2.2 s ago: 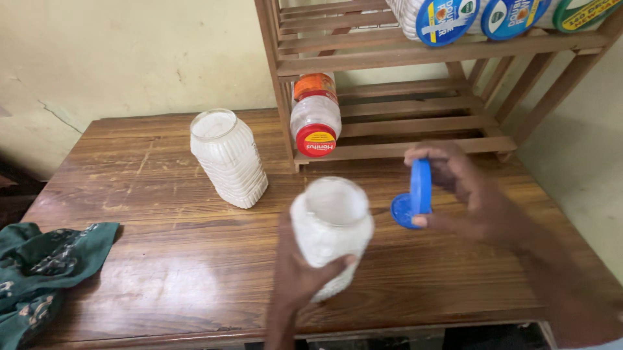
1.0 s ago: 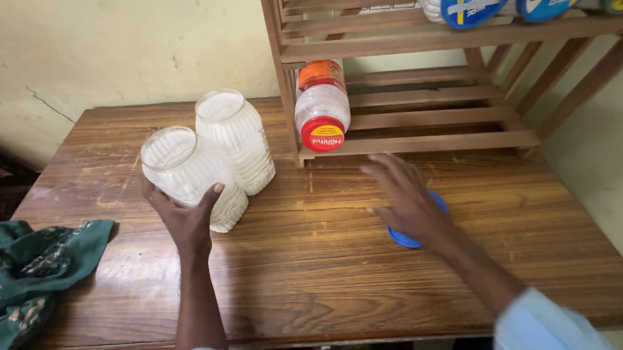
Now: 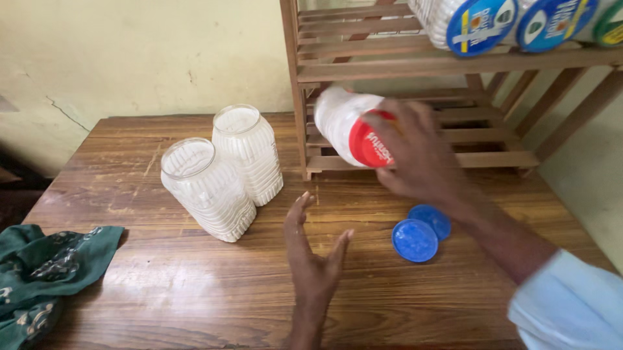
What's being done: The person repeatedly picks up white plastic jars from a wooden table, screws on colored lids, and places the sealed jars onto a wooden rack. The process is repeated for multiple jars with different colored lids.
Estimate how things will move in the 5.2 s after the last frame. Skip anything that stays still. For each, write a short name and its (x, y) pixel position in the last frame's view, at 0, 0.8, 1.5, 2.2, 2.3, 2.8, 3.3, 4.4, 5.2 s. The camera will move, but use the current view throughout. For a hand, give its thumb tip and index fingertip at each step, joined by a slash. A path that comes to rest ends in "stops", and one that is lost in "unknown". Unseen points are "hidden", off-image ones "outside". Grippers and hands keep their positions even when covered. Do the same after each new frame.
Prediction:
plain blue lid: (415, 240) (399, 219) (390, 207) (412, 221) stops
plain blue lid: (430, 222) (430, 222) (438, 221) (460, 239) stops
large white jar with orange label: (349, 121) (361, 252) (324, 243) (330, 240) (340, 236) (348, 241) (350, 243) (346, 243) (365, 204)
red Honitus lid: (375, 140) (371, 215) (322, 207) (332, 205) (349, 203) (362, 209) (362, 211) (356, 214) (423, 147)
left hand: (350, 230)/(303, 196) (401, 282)/(330, 201) (359, 268)/(278, 201) (373, 271)/(282, 201) (391, 271)/(293, 203) (396, 275)/(317, 200) (392, 277)/(323, 197) (389, 269)/(322, 200) (303, 248)/(322, 223)
right hand: (381, 172)/(366, 116) (394, 250)/(395, 188) (377, 226)/(394, 185) (384, 214)/(387, 158) (351, 222)/(362, 158) (337, 234)/(363, 174) (344, 242)/(357, 174) (331, 237)/(349, 179) (391, 150)/(415, 124)

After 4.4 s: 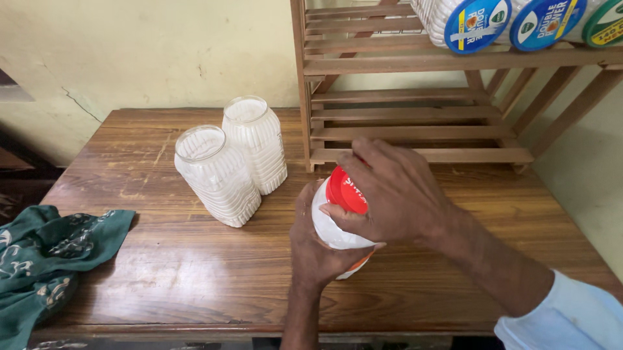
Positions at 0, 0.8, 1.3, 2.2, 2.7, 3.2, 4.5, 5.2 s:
large white jar with orange label: (343, 224) (362, 189) (358, 207) (359, 209) (317, 190) (319, 190) (224, 237) (160, 198)
red Honitus lid: (351, 190) (412, 128) (396, 165) (416, 164) (429, 222) (427, 248) stops
left hand: (381, 246)/(321, 181) (302, 229)/(320, 208) (287, 229)/(315, 207) (287, 226)/(314, 209) (270, 228)/(301, 206) (269, 230)/(302, 207) (257, 287)/(193, 255) (208, 223)/(127, 221)
right hand: (328, 214)/(346, 160) (385, 132)/(409, 110) (373, 180)/(384, 137) (408, 200)/(394, 143) (431, 247)/(434, 195) (434, 273)/(451, 233) (252, 293)/(273, 202) (314, 303)/(314, 254)

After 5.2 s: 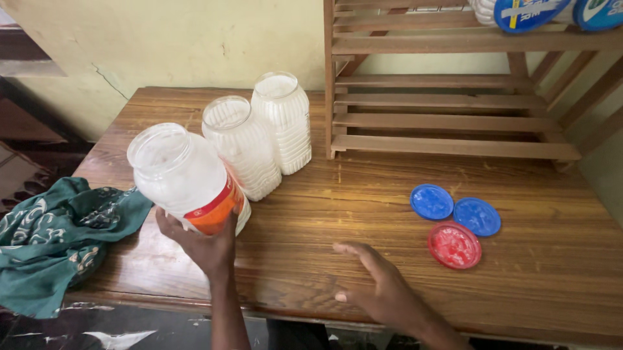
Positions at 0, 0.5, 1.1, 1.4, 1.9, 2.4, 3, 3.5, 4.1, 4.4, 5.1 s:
large white jar with orange label: (190, 183) (190, 170) stops
ribbed white plastic jar: (486, 10) (486, 10) (486, 10) outside outside (501, 111) (368, 239) (381, 244) (373, 234) (372, 225) (323, 154)
blue Double Power lid: (531, 11) (531, 11) (531, 11) outside outside (557, 137) (431, 223) (443, 236) (441, 234) (455, 235) (430, 256)
left hand: (235, 209)/(159, 204) (231, 202)/(166, 196) (381, 201)/(361, 162) (463, 166)/(448, 121) (464, 166)/(451, 122) (474, 215)/(402, 133) (394, 266)/(376, 204) (407, 271)/(378, 200) (398, 269)/(387, 198) (394, 259)/(355, 191) (346, 164)/(285, 130)
right hand: (339, 296)/(340, 247) (370, 305)/(365, 259) (508, 76)/(566, 7) (522, 31)/outside (502, 2)/outside (527, 171)/(608, 59) (413, 238)/(437, 186) (442, 282)/(429, 199) (432, 277)/(439, 194) (453, 269)/(446, 215) (430, 283)/(451, 238)

